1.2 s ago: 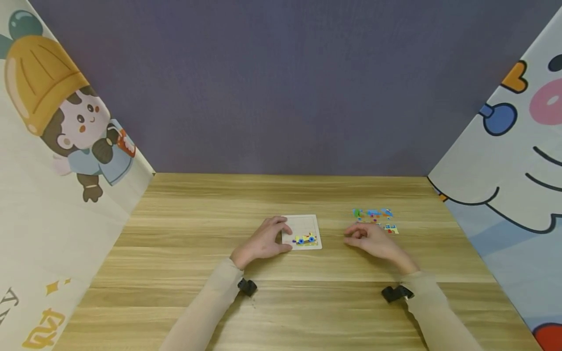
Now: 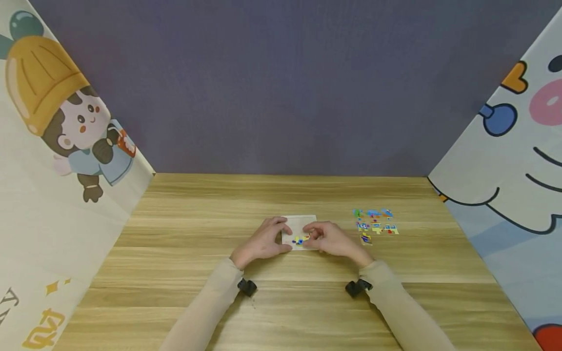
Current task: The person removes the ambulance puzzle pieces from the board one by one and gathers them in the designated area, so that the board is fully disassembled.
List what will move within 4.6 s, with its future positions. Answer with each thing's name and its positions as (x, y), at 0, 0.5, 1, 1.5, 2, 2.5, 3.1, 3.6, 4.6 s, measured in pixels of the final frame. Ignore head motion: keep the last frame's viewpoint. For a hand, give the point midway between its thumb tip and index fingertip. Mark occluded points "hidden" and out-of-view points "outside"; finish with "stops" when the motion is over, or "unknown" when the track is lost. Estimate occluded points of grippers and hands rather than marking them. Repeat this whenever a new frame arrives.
yellow puzzle edge piece with blue wheel: (299, 241) (300, 240) (300, 241) (303, 238) (306, 238) (315, 237) (329, 238) (342, 238) (372, 236)
right hand: (306, 240) (306, 243) (307, 242) (310, 240) (314, 237) (323, 236) (336, 237) (349, 235) (381, 233)

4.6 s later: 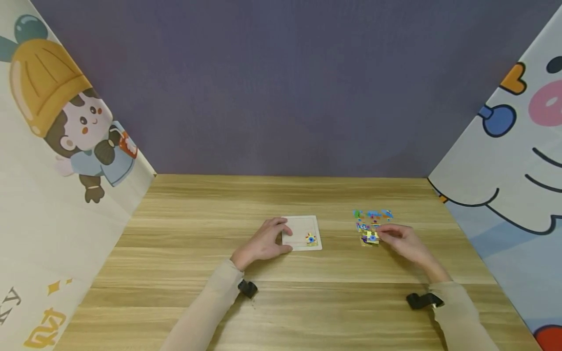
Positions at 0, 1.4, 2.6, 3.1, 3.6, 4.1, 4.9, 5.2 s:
yellow puzzle edge piece with blue wheel: (371, 237) (381, 242) hidden (384, 242) stops
right hand: (380, 233) (380, 235) (342, 234) (325, 239) (316, 240) (315, 243) stops

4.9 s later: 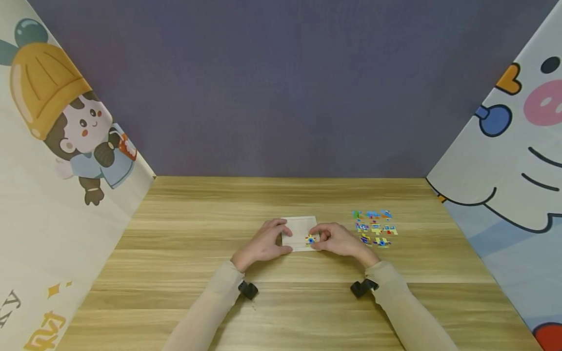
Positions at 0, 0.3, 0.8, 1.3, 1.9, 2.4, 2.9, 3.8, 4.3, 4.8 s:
yellow puzzle corner piece with blue wheel: (311, 240) (311, 240) (311, 240) (311, 240) (314, 240) (320, 239) (333, 239) (357, 238) (372, 238) (388, 238)
right hand: (312, 242) (311, 242) (312, 243) (314, 242) (317, 237) (324, 235) (338, 236) (363, 236) (379, 236) (394, 234)

